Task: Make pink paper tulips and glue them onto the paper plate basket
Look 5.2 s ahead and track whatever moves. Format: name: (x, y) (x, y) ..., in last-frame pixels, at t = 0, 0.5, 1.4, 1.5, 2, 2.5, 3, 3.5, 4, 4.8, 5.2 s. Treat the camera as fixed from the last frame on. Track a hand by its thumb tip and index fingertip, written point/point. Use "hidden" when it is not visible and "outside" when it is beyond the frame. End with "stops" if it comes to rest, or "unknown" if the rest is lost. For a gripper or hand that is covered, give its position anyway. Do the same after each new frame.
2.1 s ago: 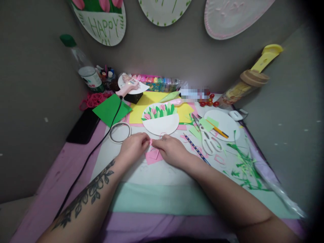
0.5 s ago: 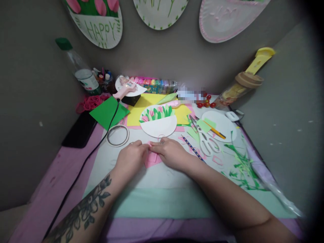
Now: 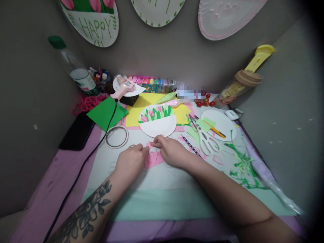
right hand: (163, 149)/(153, 144) (158, 151)/(148, 149) (159, 153)/(150, 150) (159, 153)/(150, 150) (158, 153)/(150, 150) (157, 152)/(150, 150) (156, 152)/(149, 148) (159, 151)/(151, 146) (157, 151)/(150, 147) (159, 152)/(150, 147) (158, 153)/(150, 148)

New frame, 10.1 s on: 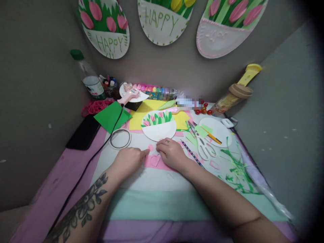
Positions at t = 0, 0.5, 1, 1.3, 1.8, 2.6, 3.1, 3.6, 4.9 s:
pink paper strip: (155, 163) (155, 163) (155, 163) (155, 163) (155, 163) (153, 162) (162, 165) (165, 151) (160, 160)
blue patterned pencil: (192, 155) (192, 155) (192, 155) (192, 155) (192, 155) (192, 155) (192, 155) (192, 155) (186, 195)
left hand: (142, 156)/(147, 154) (140, 156)/(146, 153) (139, 157)/(147, 151) (139, 156)/(147, 151) (138, 157)/(148, 150) (146, 161)/(145, 159) (147, 160)/(145, 163) (151, 154)/(149, 153) (151, 159)/(154, 158)
right hand: (162, 149)/(156, 152) (158, 150)/(155, 154) (159, 151)/(155, 155) (159, 150)/(156, 155) (160, 151)/(156, 155) (157, 160)/(157, 161) (197, 139)/(200, 129) (179, 152)/(179, 156) (162, 190)/(158, 191)

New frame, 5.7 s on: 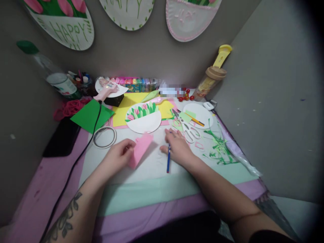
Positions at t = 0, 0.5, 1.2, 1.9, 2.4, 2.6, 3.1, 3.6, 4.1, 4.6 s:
pink paper strip: (141, 150) (148, 150) (148, 152) (150, 150) (149, 150) (149, 150) (148, 151) (147, 149) (150, 148) (151, 148)
blue patterned pencil: (169, 157) (182, 145) (181, 145) (178, 145) (178, 145) (178, 145) (176, 144) (176, 144) (175, 141) (174, 142)
left hand: (133, 149)/(136, 149) (145, 157)/(146, 151) (135, 153)/(140, 150) (146, 154)/(146, 154) (144, 154)/(142, 150) (144, 154)/(141, 150) (139, 149)/(141, 147) (138, 147)/(140, 147) (145, 153)/(149, 151) (146, 151)/(148, 148)
right hand: (158, 149)/(160, 141) (161, 139)/(162, 142) (160, 143)/(163, 143) (158, 142)/(165, 144) (159, 142)/(164, 142) (159, 142)/(164, 142) (159, 142)/(163, 143) (159, 142)/(162, 143) (159, 139)/(166, 144) (158, 140)/(165, 145)

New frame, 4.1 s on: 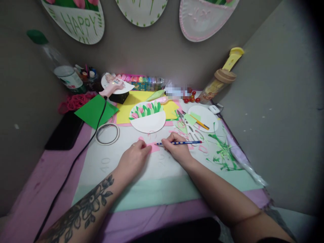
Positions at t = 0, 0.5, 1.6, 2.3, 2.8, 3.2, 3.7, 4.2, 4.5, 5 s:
blue patterned pencil: (179, 143) (178, 143) (180, 150) (178, 151) (178, 150) (178, 150) (179, 149) (181, 148) (182, 148) (176, 149)
right hand: (162, 139)/(170, 145) (162, 140)/(168, 146) (160, 146)/(165, 146) (161, 149)/(163, 150) (161, 149)/(163, 150) (162, 150)/(164, 151) (163, 151)/(165, 152) (165, 151)/(168, 152) (166, 150)/(170, 150) (161, 148)/(163, 149)

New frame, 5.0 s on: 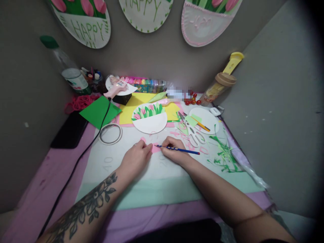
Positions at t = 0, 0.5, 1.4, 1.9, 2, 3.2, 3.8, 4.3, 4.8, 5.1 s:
right hand: (163, 148)/(165, 149) (164, 147)/(166, 149) (166, 149)/(169, 150) (168, 150)/(170, 151) (168, 150)/(171, 151) (163, 148)/(165, 149) (164, 151)/(166, 153) (167, 152)/(169, 153) (162, 148)/(164, 149) (163, 148)/(165, 149)

